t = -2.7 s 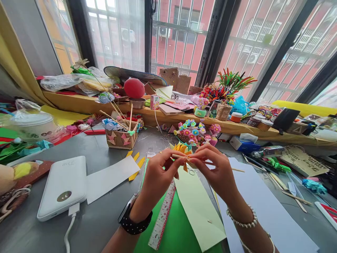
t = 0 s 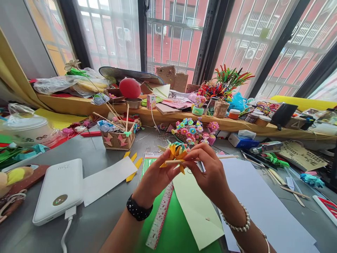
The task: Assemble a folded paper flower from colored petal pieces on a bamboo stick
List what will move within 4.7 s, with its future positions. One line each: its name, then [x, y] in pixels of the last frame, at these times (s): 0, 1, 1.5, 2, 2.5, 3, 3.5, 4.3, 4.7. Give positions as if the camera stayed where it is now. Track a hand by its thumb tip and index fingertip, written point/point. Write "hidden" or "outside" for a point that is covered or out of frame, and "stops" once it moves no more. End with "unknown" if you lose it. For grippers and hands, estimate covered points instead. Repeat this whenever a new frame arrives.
yellow and teal folded paper flower: [177, 155] [177, 156] [178, 155] [178, 156] [172, 151] [175, 151] [182, 145] [184, 147] [190, 145]
bamboo stick: [200, 160] [200, 161] [212, 159] [208, 168] [212, 154] [214, 158] [216, 159] stops
left hand: [170, 149]/[178, 150] [169, 151]/[178, 149] [168, 151]/[175, 147] [172, 160]/[179, 146] [164, 152]/[167, 139] [161, 143]/[172, 143] [168, 148]/[169, 145] [170, 149]/[171, 150] [175, 153]/[177, 153]
right hand: [187, 160]/[185, 161] [186, 161]/[186, 164] [193, 158]/[194, 159] [189, 164]/[190, 168] [189, 158]/[191, 150] [194, 153]/[194, 159] [201, 147]/[204, 158] [203, 146]/[201, 149] [211, 140]/[208, 147]

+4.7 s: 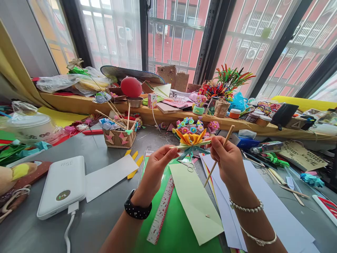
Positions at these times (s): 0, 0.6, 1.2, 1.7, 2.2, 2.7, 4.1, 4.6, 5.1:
yellow and teal folded paper flower: [191, 143] [194, 142] [188, 152] [188, 153] [188, 153] [186, 157] [185, 157] [188, 178] [190, 180]
bamboo stick: [219, 156] [220, 156] [218, 155] [218, 148] [203, 163] [203, 166] [207, 164] [209, 159] [211, 161]
left hand: [176, 150]/[178, 150] [185, 157]/[183, 151] [172, 146]/[171, 146] [174, 147]/[174, 147] [181, 157]/[185, 150] [181, 156]/[184, 152] [181, 161]/[185, 161] [188, 170]/[186, 168] [189, 176]/[190, 173]
right hand: [212, 137]/[209, 144] [215, 136]/[212, 144] [202, 147]/[198, 141] [200, 146]/[198, 144] [193, 154]/[187, 150] [189, 156]/[185, 152] [190, 158]/[188, 156] [187, 166]/[193, 164] [189, 175]/[194, 170]

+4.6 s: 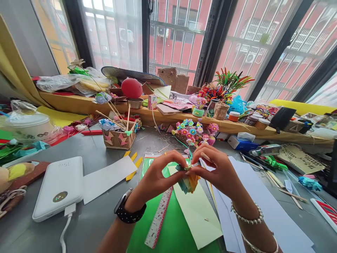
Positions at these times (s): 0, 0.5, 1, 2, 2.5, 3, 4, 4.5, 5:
yellow and teal folded paper flower: [188, 180] [190, 182] [189, 196] [188, 196] [188, 188] [185, 178] [184, 174] stops
left hand: [187, 172]/[186, 170] [188, 178]/[189, 176] [190, 180]/[188, 176] [189, 178]/[185, 176] [188, 172]/[182, 172] [186, 167]/[179, 169] [182, 165]/[179, 165] stops
right hand: [187, 168]/[192, 166] [189, 177]/[194, 172] [189, 174]/[192, 174] [189, 177]/[191, 177] [188, 171]/[190, 172] [187, 164]/[189, 168] [190, 164]/[189, 165] [189, 164]/[188, 165] [191, 164]/[191, 167]

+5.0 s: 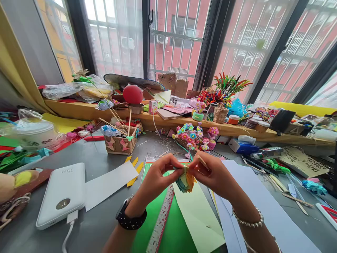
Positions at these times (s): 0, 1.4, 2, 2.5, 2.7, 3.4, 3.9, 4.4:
yellow and teal folded paper flower: [186, 180] [182, 170] [180, 172] [178, 174] [178, 174] [178, 174] [179, 165] [180, 169]
left hand: [184, 170]/[180, 171] [188, 177]/[185, 168] [190, 180]/[185, 168] [189, 175]/[184, 173] [189, 173]/[183, 173] [188, 173]/[182, 173] [184, 173]/[180, 162] [186, 177]/[183, 164]
right hand: [191, 170]/[191, 172] [193, 164]/[191, 160] [191, 167]/[189, 166] [190, 167]/[187, 167] [189, 166]/[185, 166] [188, 168]/[183, 166] [190, 162]/[184, 161] [191, 163]/[185, 166]

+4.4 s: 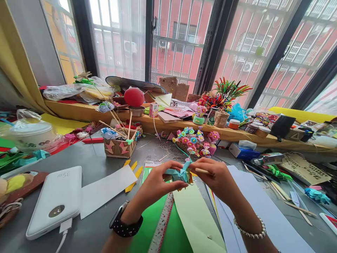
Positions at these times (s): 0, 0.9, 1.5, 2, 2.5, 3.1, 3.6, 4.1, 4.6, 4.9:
yellow and teal folded paper flower: [182, 175] [181, 170] [184, 169] [186, 169] [187, 172] [186, 172] [185, 172] [185, 171] stops
bamboo stick: [208, 173] [208, 172] [214, 175] [216, 179] [216, 172] stops
left hand: [188, 184]/[185, 169] [186, 178]/[182, 165] [189, 179]/[184, 162] [189, 179]/[186, 163] [190, 180]/[186, 165] [190, 178]/[186, 165] stops
right hand: [194, 169]/[187, 172] [194, 168]/[185, 167] [201, 166]/[195, 166] [201, 169]/[195, 169] [201, 169]/[193, 166] stops

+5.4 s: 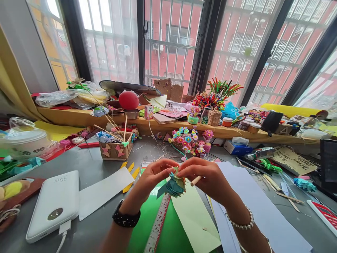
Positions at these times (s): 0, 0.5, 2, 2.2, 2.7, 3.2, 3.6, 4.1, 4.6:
yellow and teal folded paper flower: [175, 183] [177, 180] [176, 160] [177, 160] [177, 158] [178, 162] [178, 171] [180, 179] [181, 186]
bamboo stick: [200, 177] [199, 173] [200, 169] [199, 176] [198, 176] [205, 171] [205, 163] [203, 171] [204, 172]
left hand: [176, 169]/[178, 168] [176, 172]/[174, 173] [173, 168]/[177, 169] [173, 169]/[179, 169] [177, 171]/[180, 164] [179, 170]/[178, 157] [179, 178]/[185, 170] [182, 185]/[189, 177] [182, 196]/[191, 189]
right hand: [184, 176]/[178, 179] [183, 172]/[177, 172] [181, 161]/[182, 167] [182, 161]/[183, 167] [185, 157]/[184, 164] [190, 155]/[189, 159] [188, 166]/[184, 158] [190, 171]/[180, 169] [189, 176]/[182, 178]

